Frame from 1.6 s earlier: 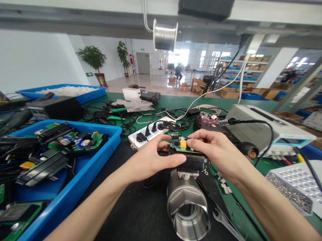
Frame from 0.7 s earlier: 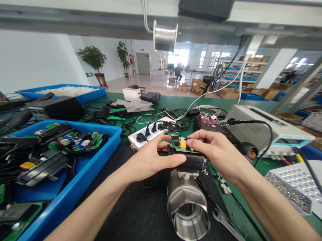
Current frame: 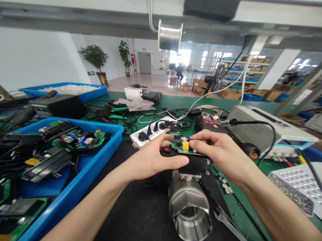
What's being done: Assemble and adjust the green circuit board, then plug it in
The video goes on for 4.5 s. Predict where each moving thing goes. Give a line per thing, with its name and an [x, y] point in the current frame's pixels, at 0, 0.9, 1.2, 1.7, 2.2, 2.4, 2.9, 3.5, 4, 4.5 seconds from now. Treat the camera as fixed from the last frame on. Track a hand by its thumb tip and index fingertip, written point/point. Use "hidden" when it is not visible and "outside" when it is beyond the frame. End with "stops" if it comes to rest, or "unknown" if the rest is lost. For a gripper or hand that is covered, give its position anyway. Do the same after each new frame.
steel valve with black actuator and green circuit board: [189, 173] [189, 172] [189, 172] [189, 173] [186, 181] [193, 207] [181, 199] outside outside [183, 216]
left hand: [190, 160]/[178, 140] [190, 160]/[180, 141] [189, 160]/[179, 140] [190, 160]/[177, 139] [181, 184]/[180, 143] [163, 235]/[189, 157] [165, 195]/[173, 163] outside/[178, 197] outside/[174, 194] outside/[172, 174]
right hand: [188, 142]/[188, 144] [188, 142]/[188, 143] [187, 142]/[187, 143] [187, 141]/[187, 144] [199, 169]/[195, 149] [230, 233]/[197, 149] [187, 221]/[191, 155] [194, 217]/[193, 184] outside/[209, 205] [268, 239]/[258, 228]

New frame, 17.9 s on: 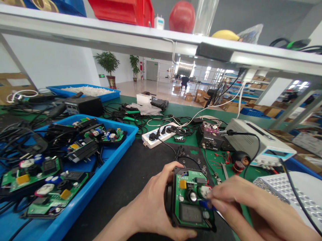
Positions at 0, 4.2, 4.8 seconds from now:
thin metal hex key: [206, 200] [207, 199] [194, 176]
right hand: [211, 191]/[213, 192] [216, 196]/[218, 199] [186, 165]/[195, 175]

